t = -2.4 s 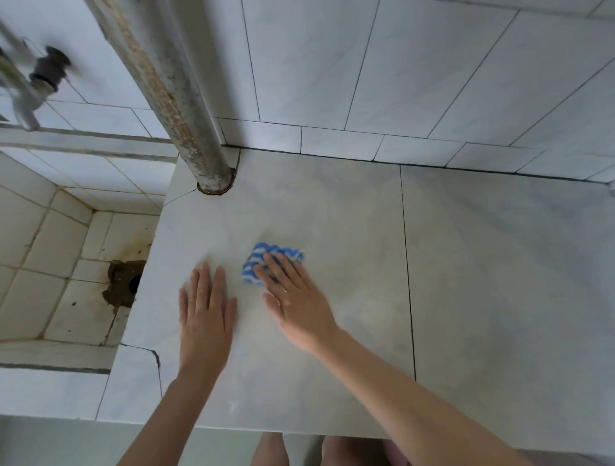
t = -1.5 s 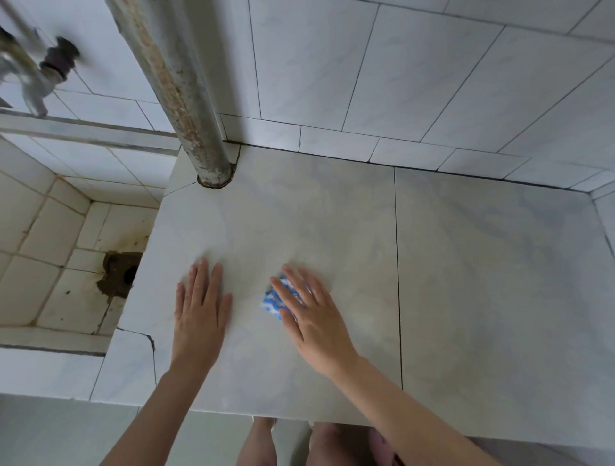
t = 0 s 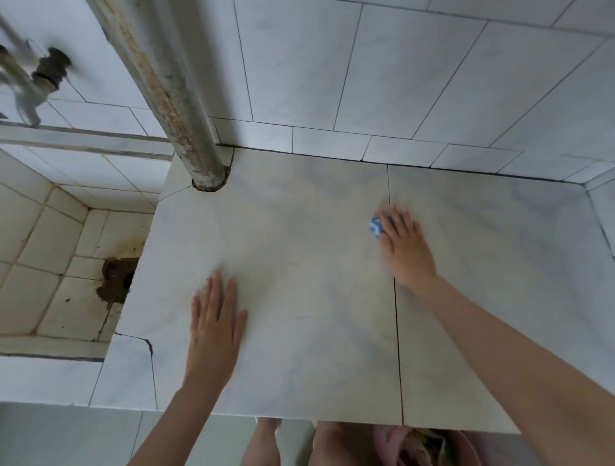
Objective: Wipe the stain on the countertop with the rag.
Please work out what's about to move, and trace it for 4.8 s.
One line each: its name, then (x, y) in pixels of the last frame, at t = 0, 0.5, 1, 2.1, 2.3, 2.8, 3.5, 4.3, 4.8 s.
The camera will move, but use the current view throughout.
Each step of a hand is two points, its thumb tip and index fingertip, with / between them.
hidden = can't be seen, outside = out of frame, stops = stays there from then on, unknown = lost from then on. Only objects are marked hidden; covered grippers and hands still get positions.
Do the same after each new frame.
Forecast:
blue and white wavy-striped sponge rag: (388, 227) (336, 365) (420, 264) (344, 379) (305, 394) (439, 390) (396, 338) (405, 296) (477, 227)
left hand: (243, 308)/(229, 280) (280, 320)/(269, 292) (299, 342)/(288, 307) (258, 372)/(249, 333) (251, 375)/(242, 336) (305, 363)/(288, 324) (364, 322)/(345, 285) (367, 292)/(357, 262) (367, 292)/(358, 263)
right hand: (386, 235)/(383, 212) (330, 381)/(312, 352) (411, 276)/(410, 250) (330, 394)/(336, 355) (294, 408)/(294, 369) (431, 403)/(437, 370) (386, 348)/(387, 316) (396, 306)/(393, 280) (466, 231)/(470, 215)

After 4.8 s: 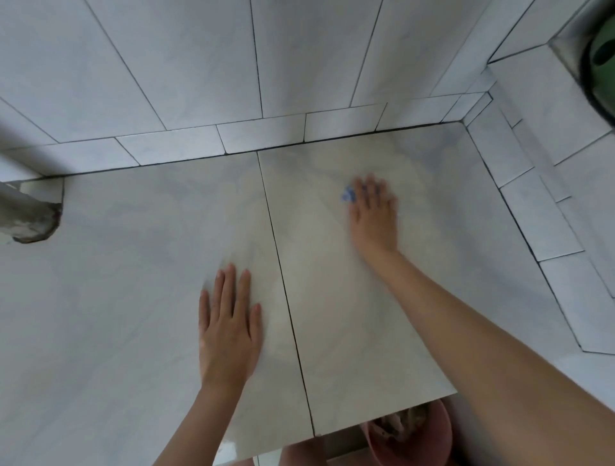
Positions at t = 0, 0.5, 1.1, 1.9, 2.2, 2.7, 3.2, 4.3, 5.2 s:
blue and white wavy-striped sponge rag: (364, 195) (347, 183) (264, 177) (416, 137) (458, 136) (418, 185) (502, 221) (507, 298) (553, 337)
left hand: (253, 304)/(240, 273) (253, 302)/(242, 272) (265, 258)/(253, 231) (316, 241)/(304, 213) (315, 240)/(304, 213) (316, 242)/(303, 214) (320, 293)/(305, 263) (332, 345)/(311, 306) (322, 367)/(310, 326)
right hand: (353, 203)/(357, 183) (338, 190)/(340, 165) (256, 193)/(250, 169) (404, 146)/(405, 127) (447, 142)/(450, 124) (404, 198)/(403, 177) (488, 231)/(488, 213) (488, 308)/(489, 282) (530, 347)/(535, 324)

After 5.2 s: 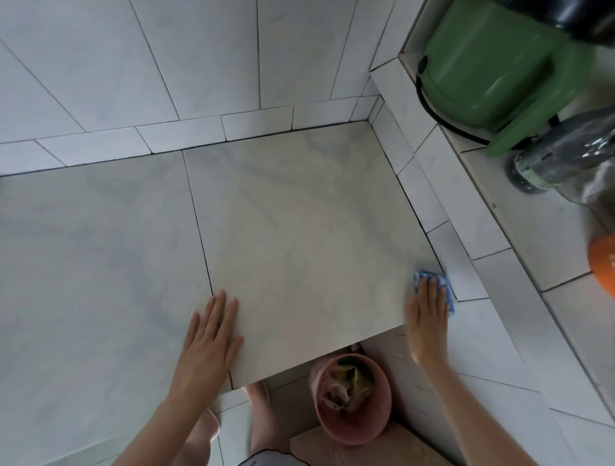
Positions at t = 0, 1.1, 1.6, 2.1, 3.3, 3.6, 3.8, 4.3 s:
blue and white wavy-striped sponge rag: (432, 291) (243, 298) (249, 302) (254, 277) (262, 264) (381, 235) (354, 252) (382, 277)
left hand: (237, 330)/(231, 299) (195, 329)/(203, 310) (230, 283)/(238, 266) (235, 262)/(239, 258) (195, 288)/(189, 262) (201, 286)/(191, 258) stops
right hand: (414, 300)/(424, 283) (231, 320)/(227, 294) (257, 292)/(267, 283) (268, 270)/(269, 258) (246, 273)/(235, 250) (367, 223)/(379, 209) (339, 240)/(352, 227) (364, 269)/(369, 257)

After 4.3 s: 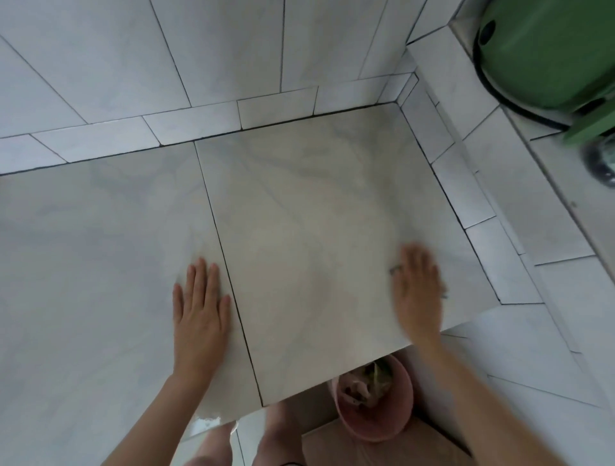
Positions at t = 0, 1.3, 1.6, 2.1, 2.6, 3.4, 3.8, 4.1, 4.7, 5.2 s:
blue and white wavy-striped sponge rag: (418, 280) (440, 304) (323, 354) (452, 264) (313, 248) (413, 193) (325, 192) (404, 150) (360, 139) (375, 114)
left hand: (224, 295)/(210, 266) (227, 296)/(211, 265) (248, 285)/(235, 253) (258, 273)/(245, 241) (239, 255)/(223, 226) stops
right hand: (399, 271)/(401, 257) (427, 295)/(438, 278) (298, 350)/(304, 316) (439, 250)/(454, 231) (302, 246)/(303, 217) (397, 196)/(408, 179) (325, 206)/(316, 188) (396, 157)/(404, 136) (354, 148)/(352, 130) (363, 117)/(382, 101)

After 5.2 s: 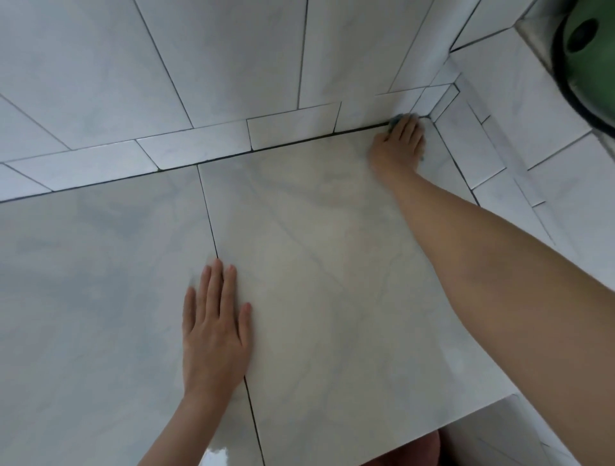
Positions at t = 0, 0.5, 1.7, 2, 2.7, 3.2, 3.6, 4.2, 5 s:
blue and white wavy-striped sponge rag: (406, 132) (421, 136) (282, 172) (433, 178) (317, 240) (288, 292) (426, 237) (243, 304) (276, 437)
left hand: (241, 303)/(225, 269) (242, 303)/(225, 269) (241, 304)/(225, 269) (242, 304)/(225, 269) (219, 345)/(197, 307) (217, 385)/(197, 341) (214, 394)/(196, 348) (214, 393)/(197, 349) (193, 465)/(185, 407)
right hand: (391, 135)/(414, 116) (413, 141)/(430, 119) (273, 186)/(266, 161) (420, 187)/(426, 160) (310, 263)/(303, 238) (277, 321)/(270, 289) (411, 250)/(411, 226) (238, 335)/(226, 303) outside/(255, 423)

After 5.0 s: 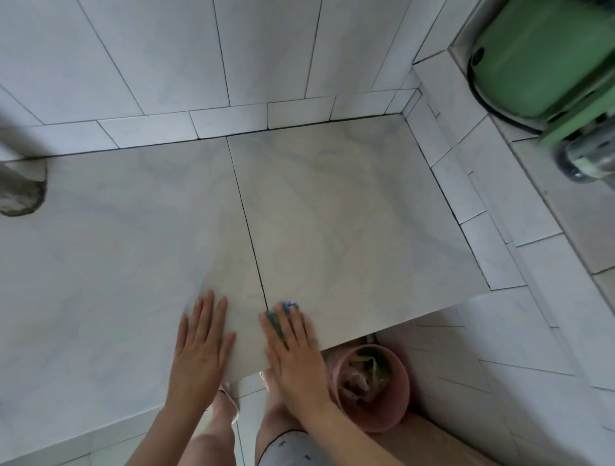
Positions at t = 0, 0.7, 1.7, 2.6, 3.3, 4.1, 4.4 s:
blue and white wavy-striped sponge rag: (284, 320) (208, 316) (247, 182) (303, 134) (130, 156) (64, 182) (74, 261)
left hand: (228, 329)/(220, 299) (175, 311)/(154, 283) (114, 255)/(91, 237) (113, 257)/(90, 235) (111, 257)/(89, 237) (57, 286)/(36, 267) (51, 302)/(30, 284)
right hand: (271, 341)/(269, 311) (196, 345)/(193, 312) (236, 194)/(238, 175) (293, 140)/(304, 124) (119, 175)/(119, 149) (63, 204)/(47, 183) (80, 285)/(67, 268)

